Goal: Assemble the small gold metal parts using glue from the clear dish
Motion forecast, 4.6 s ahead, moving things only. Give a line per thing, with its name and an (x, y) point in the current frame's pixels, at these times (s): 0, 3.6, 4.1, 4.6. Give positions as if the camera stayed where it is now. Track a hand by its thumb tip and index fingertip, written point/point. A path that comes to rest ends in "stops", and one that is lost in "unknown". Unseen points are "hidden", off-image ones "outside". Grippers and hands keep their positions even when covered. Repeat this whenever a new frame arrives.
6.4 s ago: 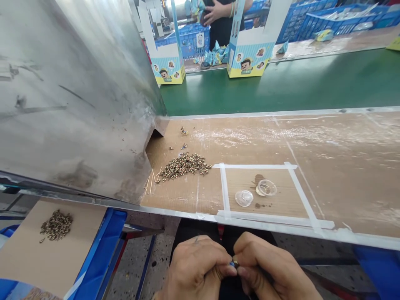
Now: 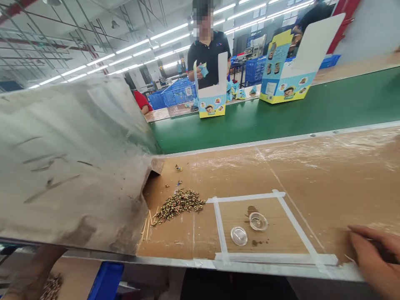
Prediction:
small blue piece: hidden (225, 296) (221, 292) (208, 282)

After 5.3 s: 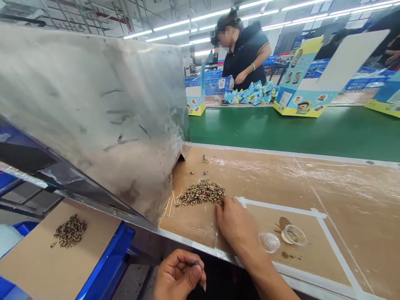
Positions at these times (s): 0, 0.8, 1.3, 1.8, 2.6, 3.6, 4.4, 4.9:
small blue piece: (198, 265) (218, 257) (238, 264) (239, 273) (243, 284) (241, 285) (241, 288) (247, 297)
small gold metal part: hidden hidden hidden (245, 276) hidden (248, 286) (248, 288) (251, 297)
left hand: (202, 265)/(196, 263) (224, 258)/(217, 258) (243, 267)/(234, 266) (242, 274)/(241, 275) (245, 283)/(250, 291) (246, 288)/(243, 286) (244, 296)/(250, 299) (239, 289)/outside

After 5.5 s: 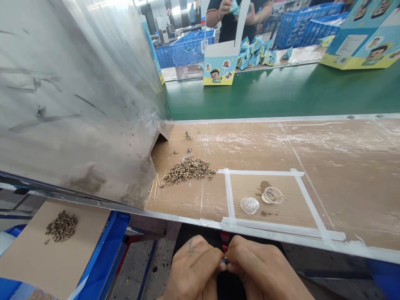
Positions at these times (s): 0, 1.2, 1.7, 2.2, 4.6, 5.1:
small blue piece: (224, 260) (231, 272) (232, 264) (236, 276) (232, 276) (230, 280)
small gold metal part: (227, 261) hidden hidden hidden (237, 274) (234, 279)
left hand: (212, 255)/(223, 271) (229, 276)/(233, 281) (232, 266)/(237, 269) (233, 274)/(236, 289) (233, 282)/(229, 291) (236, 288)/(227, 297)

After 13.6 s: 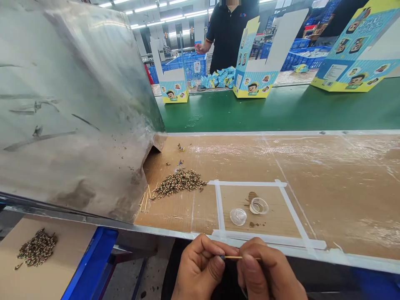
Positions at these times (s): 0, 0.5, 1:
small blue piece: (222, 257) (219, 259) (210, 251)
left hand: (222, 259)/(220, 259) (218, 261)/(216, 259) (210, 255)/(207, 253)

